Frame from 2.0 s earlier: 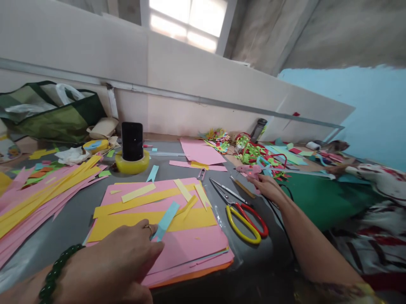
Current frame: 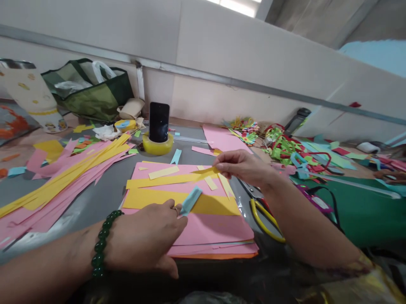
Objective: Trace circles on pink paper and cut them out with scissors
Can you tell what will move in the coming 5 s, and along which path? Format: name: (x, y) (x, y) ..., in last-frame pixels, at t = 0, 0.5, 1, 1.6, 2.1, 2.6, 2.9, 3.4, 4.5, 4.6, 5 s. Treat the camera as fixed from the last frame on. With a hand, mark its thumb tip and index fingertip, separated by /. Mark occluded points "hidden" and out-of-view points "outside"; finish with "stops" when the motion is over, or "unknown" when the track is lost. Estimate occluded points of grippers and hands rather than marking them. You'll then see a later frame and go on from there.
small notched yellow paper strip: (206, 174) (192, 198) (191, 200) (190, 202) (189, 203) (187, 203) (186, 203) (186, 205) (189, 202) (189, 201) (191, 200)
left hand: (178, 277)/(179, 237) (176, 273)/(179, 233) (176, 266)/(179, 232) (175, 254)/(176, 235) (175, 253)/(177, 233) (175, 247)/(176, 234) (176, 246)/(176, 234) (175, 247)/(175, 235) (176, 253)/(172, 237) (176, 254)/(173, 236) (175, 263)/(178, 229)
right hand: (215, 167)/(215, 170) (196, 187)/(199, 178) (195, 190)/(197, 181) (196, 191)/(195, 183) (194, 191)/(193, 183) (192, 190)/(191, 183) (190, 189)/(190, 183) (189, 187)/(190, 183) (201, 199)/(189, 203) (202, 196)/(191, 200) (204, 191)/(193, 194)

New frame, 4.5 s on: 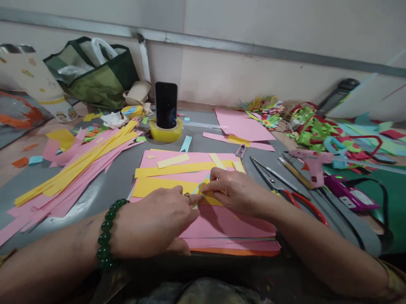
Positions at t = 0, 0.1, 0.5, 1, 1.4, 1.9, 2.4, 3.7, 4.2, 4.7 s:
light blue paper strip: (202, 190) (203, 189) (204, 191) (207, 186) (208, 191) (202, 191) (207, 181) (204, 157) (203, 166) (187, 151)
small notched yellow paper strip: (200, 194) (201, 193) (204, 192) (206, 186) (207, 191) (201, 194) (207, 182) (204, 159) (203, 168) (188, 153)
left hand: (187, 248)/(183, 231) (188, 249)/(184, 230) (186, 259)/(189, 223) (192, 258)/(188, 220) (198, 218)/(194, 218) (202, 183)/(198, 183) (211, 185)/(203, 188) (208, 160)/(206, 167) (204, 159)/(190, 170) (182, 139)/(188, 141)
right hand: (214, 191)/(201, 194) (216, 188)/(203, 191) (217, 182)/(206, 185) (224, 176)/(212, 173) (223, 153)/(232, 164) (204, 185)/(208, 172) (207, 177)/(206, 163) (222, 152)/(225, 147) (207, 175)/(205, 157) (251, 138)/(248, 145)

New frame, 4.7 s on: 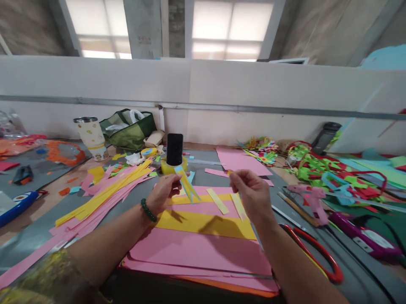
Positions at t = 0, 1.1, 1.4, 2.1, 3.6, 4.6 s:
light blue paper strip: (186, 183) (209, 183) (204, 183) (199, 190) stops
small notched yellow paper strip: (187, 185) (212, 183) (207, 183) (204, 191) stops
left hand: (183, 174)/(187, 176) (176, 171)/(178, 166) (177, 172)/(180, 168) (180, 174)/(181, 173) (180, 196)/(175, 196) (183, 191)/(180, 191)
right hand: (230, 174)/(231, 179) (211, 186)/(212, 177) (201, 181)/(204, 185) (216, 179)/(220, 182) (341, 233)/(355, 248) (259, 212)/(267, 211)

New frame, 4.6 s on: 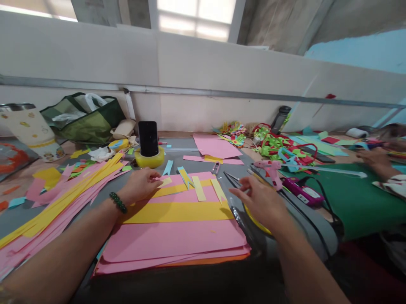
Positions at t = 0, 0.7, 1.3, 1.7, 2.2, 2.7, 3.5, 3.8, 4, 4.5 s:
pale yellow paper strip: (219, 191) (222, 175) (172, 177) (150, 161) hidden hidden (158, 184) (160, 182) stops
left hand: (162, 181)/(160, 181) (165, 176)/(164, 177) (179, 184)/(177, 191) (154, 168)/(148, 175) (158, 185)/(157, 182) (158, 187)/(158, 184) (168, 176)/(172, 181) (170, 174)/(174, 181) stops
right hand: (234, 188)/(240, 185) (222, 173)/(222, 167) (175, 177)/(178, 166) (192, 164)/(193, 166) (184, 172)/(184, 175) (178, 179)/(177, 178) (164, 166)/(170, 172) (166, 164)/(170, 171) (166, 167)/(168, 169) (168, 163)/(171, 170)

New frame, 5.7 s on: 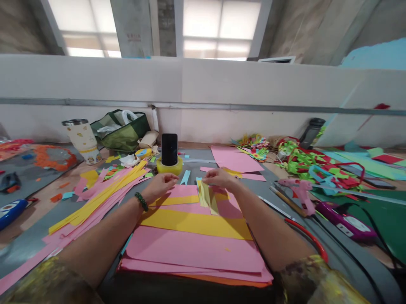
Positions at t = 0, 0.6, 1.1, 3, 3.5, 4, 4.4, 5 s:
light blue paper strip: (201, 187) (214, 166) (205, 181) (205, 181) (205, 181) (205, 181) hidden hidden
notched light blue paper strip: (185, 177) (192, 173) (206, 175) (201, 178) stops
pale yellow paper strip: (205, 193) (209, 169) (204, 183) hidden hidden hidden hidden hidden
pale yellow paper strip: (203, 194) (207, 169) (203, 183) hidden hidden hidden hidden hidden
short pink paper strip: hidden hidden hidden hidden hidden (150, 155) (202, 171) (205, 182)
left hand: (179, 182)/(179, 182) (194, 175)/(191, 174) (204, 173)/(201, 171) unknown
right hand: (201, 179)/(206, 182) (213, 165)/(213, 164) (219, 166)/(221, 163) unknown

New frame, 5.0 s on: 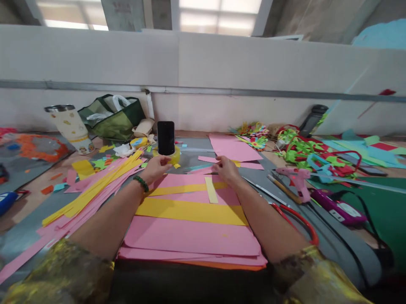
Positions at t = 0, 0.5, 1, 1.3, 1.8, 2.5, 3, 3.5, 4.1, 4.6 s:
pale yellow paper strip: (211, 189) (211, 189) (211, 189) (211, 189) (211, 189) (200, 185) (203, 194) stops
wide yellow paper strip: (192, 211) (192, 211) (192, 211) (192, 210) (189, 206) (189, 194) (191, 199) stops
short pink paper strip: (203, 171) (196, 175) hidden hidden hidden hidden hidden hidden hidden hidden
left hand: (174, 166)/(172, 162) (172, 197)/(167, 193) (168, 230)/(169, 202) (160, 214)/(165, 214) (165, 212)/(170, 209) (167, 194)/(174, 187) (170, 201)/(164, 195) (115, 172)/(111, 169) (115, 170)/(112, 168) (117, 166)/(114, 164)
right hand: (213, 161)/(214, 160) (210, 189)/(209, 188) (221, 219)/(216, 213) (219, 219)/(216, 213) (206, 193)/(211, 189) (205, 191)/(207, 188) (220, 194)/(213, 189) (225, 207)/(217, 201) (229, 213)/(222, 211) (228, 217)/(223, 214)

